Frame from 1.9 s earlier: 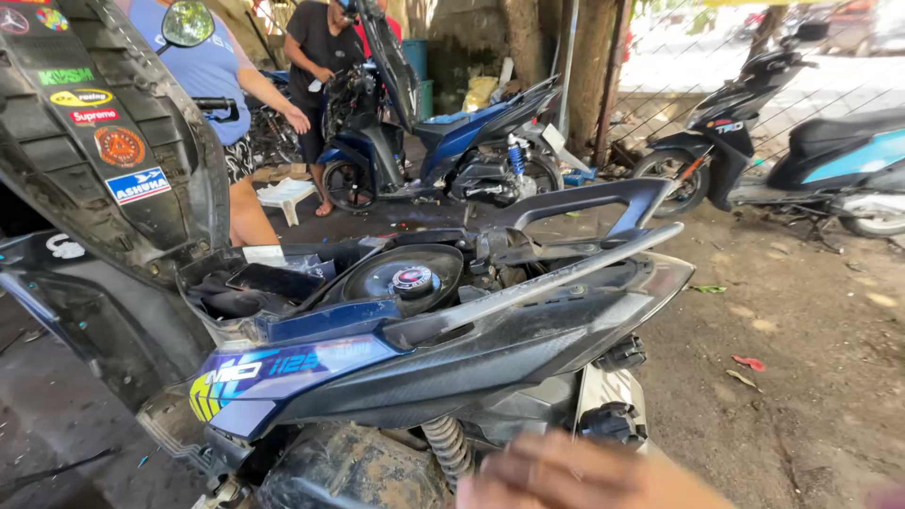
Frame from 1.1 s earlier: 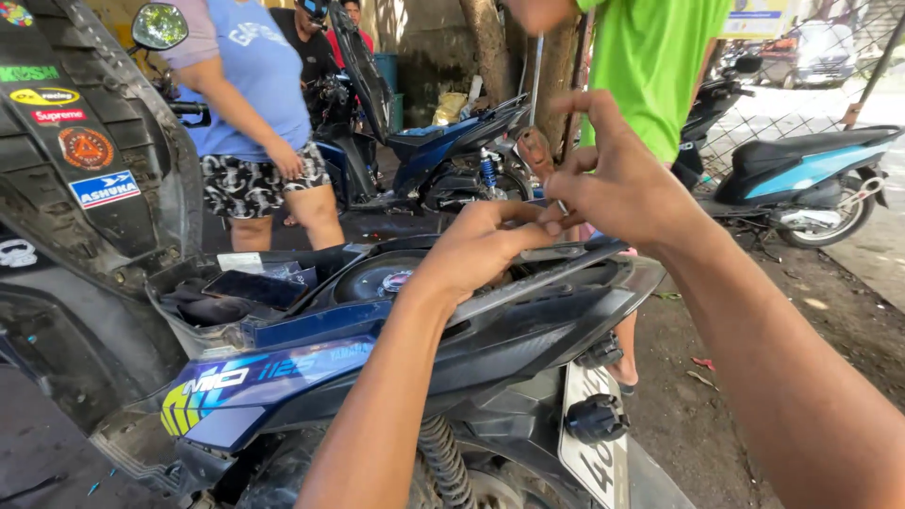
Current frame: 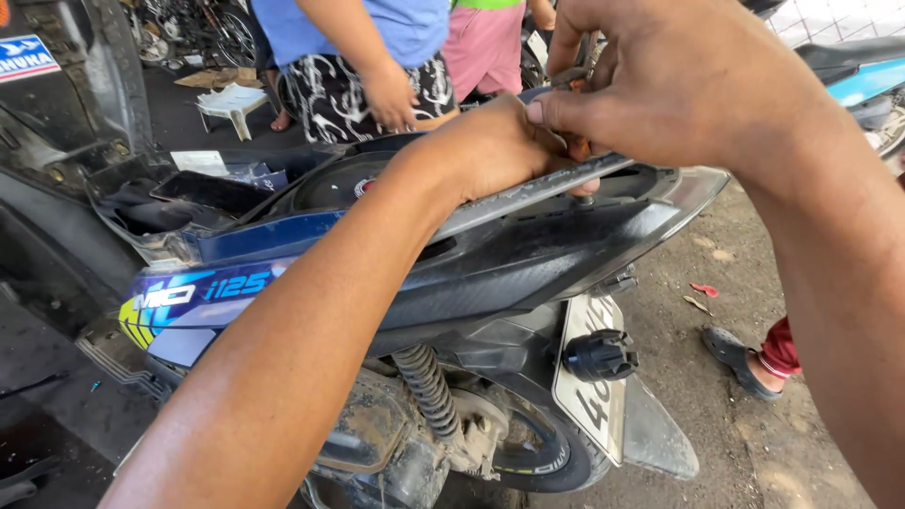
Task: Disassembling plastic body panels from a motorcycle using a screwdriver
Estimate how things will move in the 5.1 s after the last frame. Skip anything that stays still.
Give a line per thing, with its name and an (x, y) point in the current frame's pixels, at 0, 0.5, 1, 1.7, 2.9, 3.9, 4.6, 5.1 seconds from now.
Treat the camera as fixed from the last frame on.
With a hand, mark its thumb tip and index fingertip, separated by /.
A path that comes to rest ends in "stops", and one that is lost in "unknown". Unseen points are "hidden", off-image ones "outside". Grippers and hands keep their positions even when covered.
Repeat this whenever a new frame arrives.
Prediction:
left hand: (587, 188)/(579, 177) (601, 150)/(568, 163) (595, 150)/(589, 157) (572, 144)/(559, 158) (580, 207)/(581, 186) (578, 209)/(575, 184) (578, 210)/(567, 196) (574, 209)/(568, 195)
right hand: (547, 111)/(562, 83) (544, 86)/(567, 87) (578, 87)/(579, 87) (566, 81)/(555, 74) (529, 94)/(547, 84) (536, 81)/(559, 95) (562, 75)/(592, 101) (565, 77)/(539, 75)

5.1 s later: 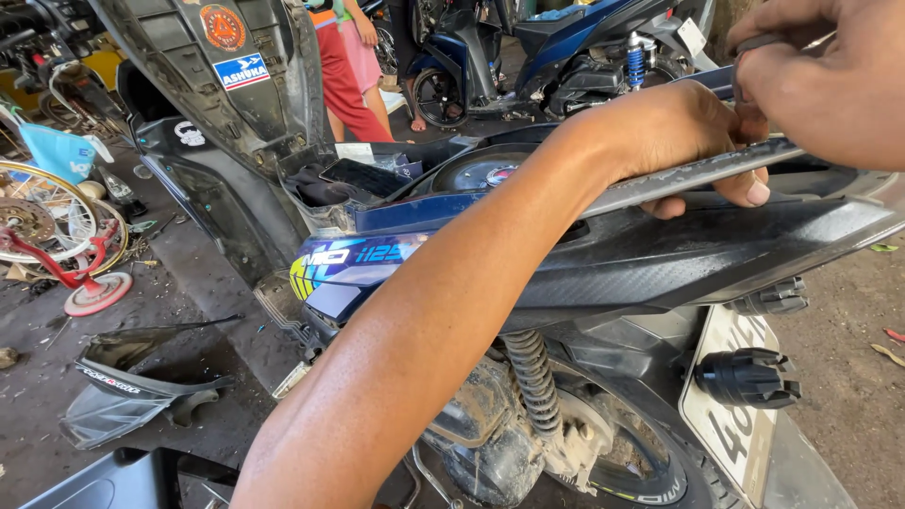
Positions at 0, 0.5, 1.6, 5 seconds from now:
left hand: (766, 203)/(756, 189) (762, 198)/(732, 145) (768, 199)/(746, 174) (312, 319)/(333, 354)
right hand: (767, 56)/(730, 57) (705, 69)/(722, 62) (729, 60)/(734, 63) unknown

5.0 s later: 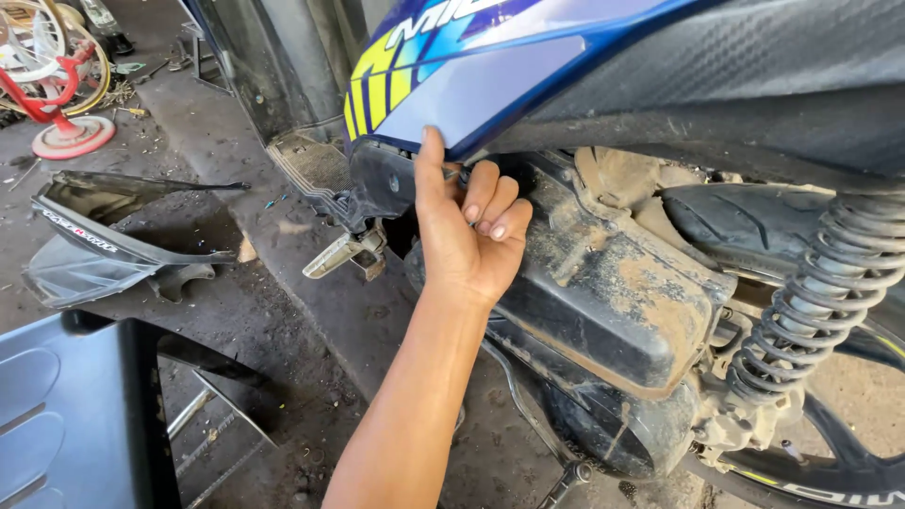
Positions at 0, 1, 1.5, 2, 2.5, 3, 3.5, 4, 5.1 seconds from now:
short orange-handled screwdriver: hidden (762, 333) (731, 252) (712, 242) (692, 224) (697, 223) hidden hidden (694, 196)
left hand: (429, 134)/(458, 206) (436, 152)/(445, 209) (688, 244)/(713, 183) (683, 193)/(694, 172) (705, 190)/(714, 172) (708, 183)/(716, 182) (709, 176)/(717, 191) (711, 173)/(712, 206) (728, 216)/(675, 234)

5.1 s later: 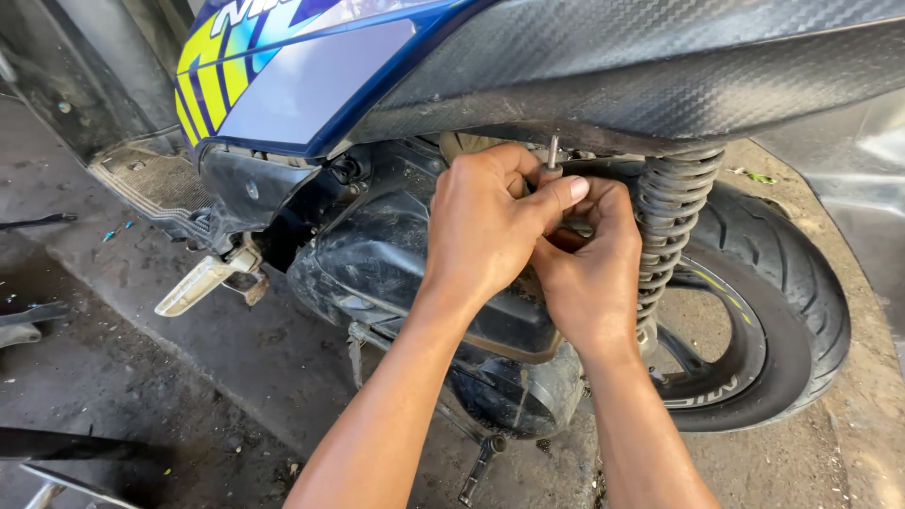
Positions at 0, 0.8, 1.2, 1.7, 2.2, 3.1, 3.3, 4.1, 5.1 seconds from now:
short orange-handled screwdriver: (552, 170) hidden hidden hidden (574, 204) (799, 223) (793, 230) (792, 200) (721, 208)
left hand: (579, 184)/(540, 205) (567, 150)/(567, 156) (560, 147)/(570, 156) (566, 154)/(568, 146) (571, 149)/(565, 147) (543, 144)/(563, 153) (547, 141)/(565, 157) (546, 149)/(563, 163) (548, 150)/(555, 165)
right hand: (525, 221)/(555, 188) (549, 188)/(538, 179) (548, 189)/(526, 177) (538, 187)/(534, 188) (554, 211)/(558, 200) (818, 230)/(808, 254) (803, 238)/(814, 178) (811, 221)/(803, 203) (723, 227)/(701, 225)

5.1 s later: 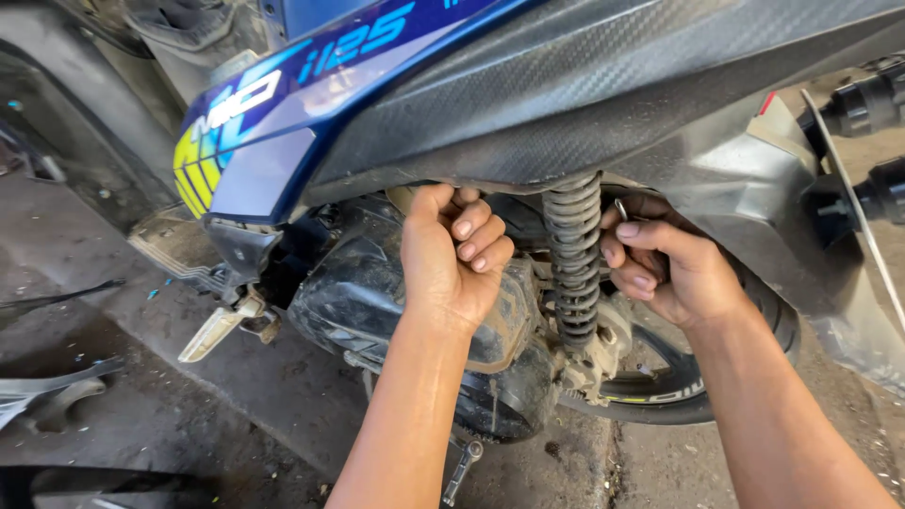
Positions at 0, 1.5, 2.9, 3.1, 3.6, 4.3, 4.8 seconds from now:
short orange-handled screwdriver: (624, 216) hidden hidden hidden hidden (600, 196) (601, 192)
left hand: (460, 190)/(464, 203) (470, 183)/(459, 174) (545, 221)/(556, 208) (632, 208)/(625, 167) (663, 192)/(643, 201) (636, 177)/(620, 230) (620, 181)/(621, 218)
right hand: (626, 233)/(611, 232) (611, 188)/(590, 210) (624, 179)/(622, 169) (630, 180)/(623, 172) (643, 207)/(641, 201) (629, 225)/(627, 230) (622, 209)/(620, 222)

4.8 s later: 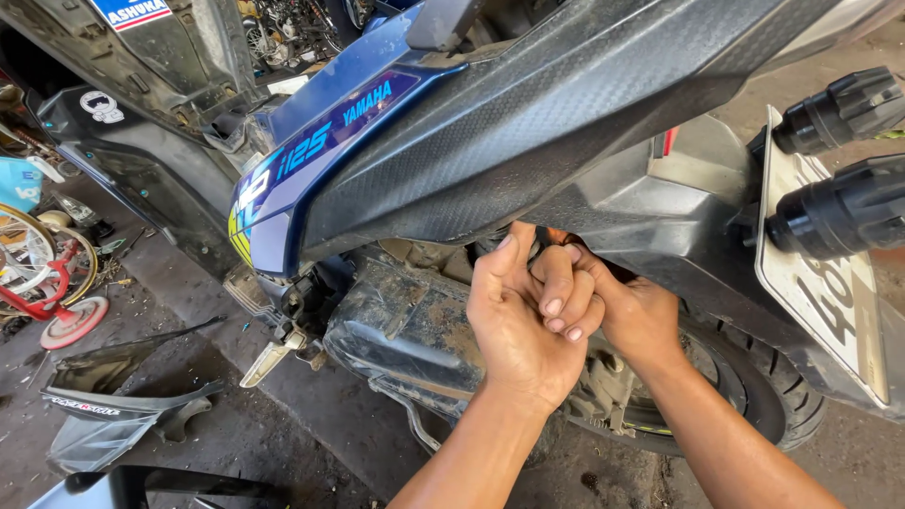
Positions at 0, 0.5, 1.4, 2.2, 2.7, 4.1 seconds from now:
short orange-handled screwdriver: (557, 236) (563, 240) (557, 250) (554, 254) (550, 251) (546, 253)
left hand: (521, 243)/(528, 275) (514, 237)/(529, 289) (507, 247)/(530, 284) (497, 246)/(530, 268) stops
right hand: (577, 252)/(581, 263) (593, 259)/(591, 271) (576, 267)/(555, 252) (554, 270)/(557, 284) (580, 263)/(556, 249) (556, 277)/(557, 280)

